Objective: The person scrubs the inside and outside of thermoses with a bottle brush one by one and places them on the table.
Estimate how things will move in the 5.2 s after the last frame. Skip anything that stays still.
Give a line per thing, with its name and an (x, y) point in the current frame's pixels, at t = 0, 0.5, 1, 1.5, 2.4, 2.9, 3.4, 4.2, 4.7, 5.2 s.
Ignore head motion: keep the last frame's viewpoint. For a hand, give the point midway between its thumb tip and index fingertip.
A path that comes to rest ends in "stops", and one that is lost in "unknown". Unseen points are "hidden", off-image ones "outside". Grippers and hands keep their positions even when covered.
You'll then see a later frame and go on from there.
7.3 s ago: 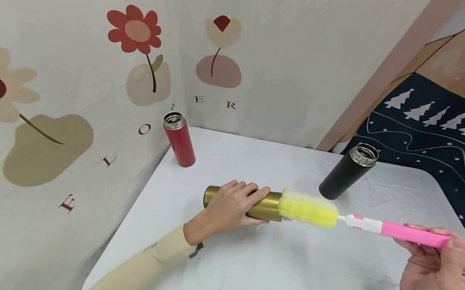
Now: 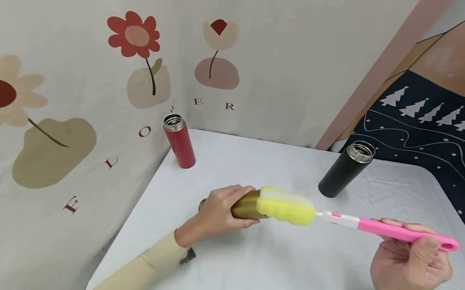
gold thermos: (238, 207) (241, 185) (246, 176) (229, 163) (248, 177) (220, 156) (210, 148) (238, 171) (210, 143) (235, 167)
bottle brush with yellow sponge and pink handle: (352, 222) (322, 194) (280, 192) (273, 221) (277, 189) (273, 210) (270, 230) (270, 196) (270, 229) (271, 209)
left hand: (250, 209) (239, 166) (233, 146) (213, 137) (241, 151) (204, 131) (193, 123) (230, 148) (184, 119) (223, 147)
right hand: (411, 227) (364, 221) (288, 226) (280, 250) (280, 225) unknown

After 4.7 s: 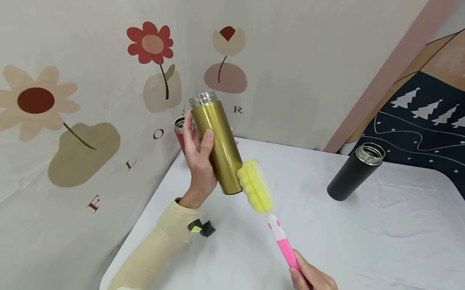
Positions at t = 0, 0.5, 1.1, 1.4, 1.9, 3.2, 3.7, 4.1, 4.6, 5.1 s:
gold thermos: (218, 143) (242, 165) (241, 165) (220, 152) (240, 162) (221, 151) (252, 169) (251, 175) (223, 151) (238, 161)
bottle brush with yellow sponge and pink handle: (277, 229) (278, 208) (272, 199) (275, 229) (278, 215) hidden (281, 211) (278, 191) (271, 231) (274, 221)
left hand: (194, 121) (230, 147) (231, 146) (210, 131) (226, 142) (213, 133) (241, 155) (247, 157) (216, 135) (227, 146)
right hand: (283, 260) (281, 242) (275, 235) (281, 261) (282, 248) unknown

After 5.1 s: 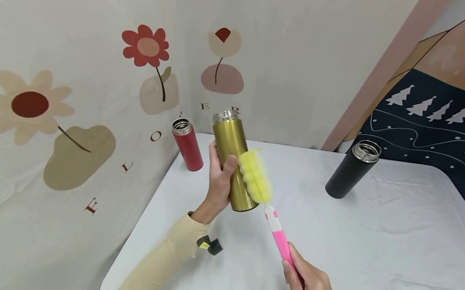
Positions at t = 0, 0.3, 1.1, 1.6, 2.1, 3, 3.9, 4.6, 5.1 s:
gold thermos: (235, 161) (250, 175) (225, 155) (209, 140) (212, 143) (213, 149) (217, 151) (225, 151) (258, 153)
bottle brush with yellow sponge and pink handle: (273, 221) (278, 196) (270, 227) (294, 224) (318, 206) (324, 207) (325, 212) (314, 216) (354, 228)
left hand: (224, 146) (247, 161) (216, 143) (198, 128) (202, 132) (199, 137) (205, 143) (217, 144) (256, 149)
right hand: (276, 252) (277, 232) (275, 258) (315, 259) (355, 224) (367, 226) (369, 228) (356, 230) (406, 243)

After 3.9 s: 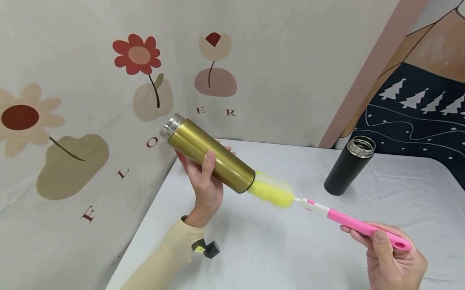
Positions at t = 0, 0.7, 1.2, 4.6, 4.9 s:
gold thermos: (209, 154) (216, 154) (252, 154) (302, 165) (302, 165)
red thermos: (182, 160) (182, 160) (182, 160) (233, 179) (234, 190)
bottle brush with yellow sponge and pink handle: (321, 210) (310, 215) (352, 225) (353, 208) (350, 213)
left hand: (198, 146) (210, 147) (250, 150) (240, 181) (252, 192)
right hand: (365, 224) (353, 227) (403, 237) (413, 223) (408, 221)

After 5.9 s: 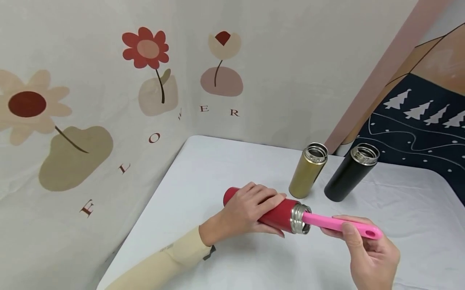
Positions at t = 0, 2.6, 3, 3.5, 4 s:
red thermos: (266, 210) (257, 204) (260, 203) (257, 206) (268, 209)
bottle brush with yellow sponge and pink handle: (309, 218) (368, 231) (369, 229) (342, 229) (317, 224)
left hand: (278, 217) (274, 208) (276, 208) (272, 209) (284, 213)
right hand: (336, 218) (443, 241) (439, 238) (411, 237) (357, 224)

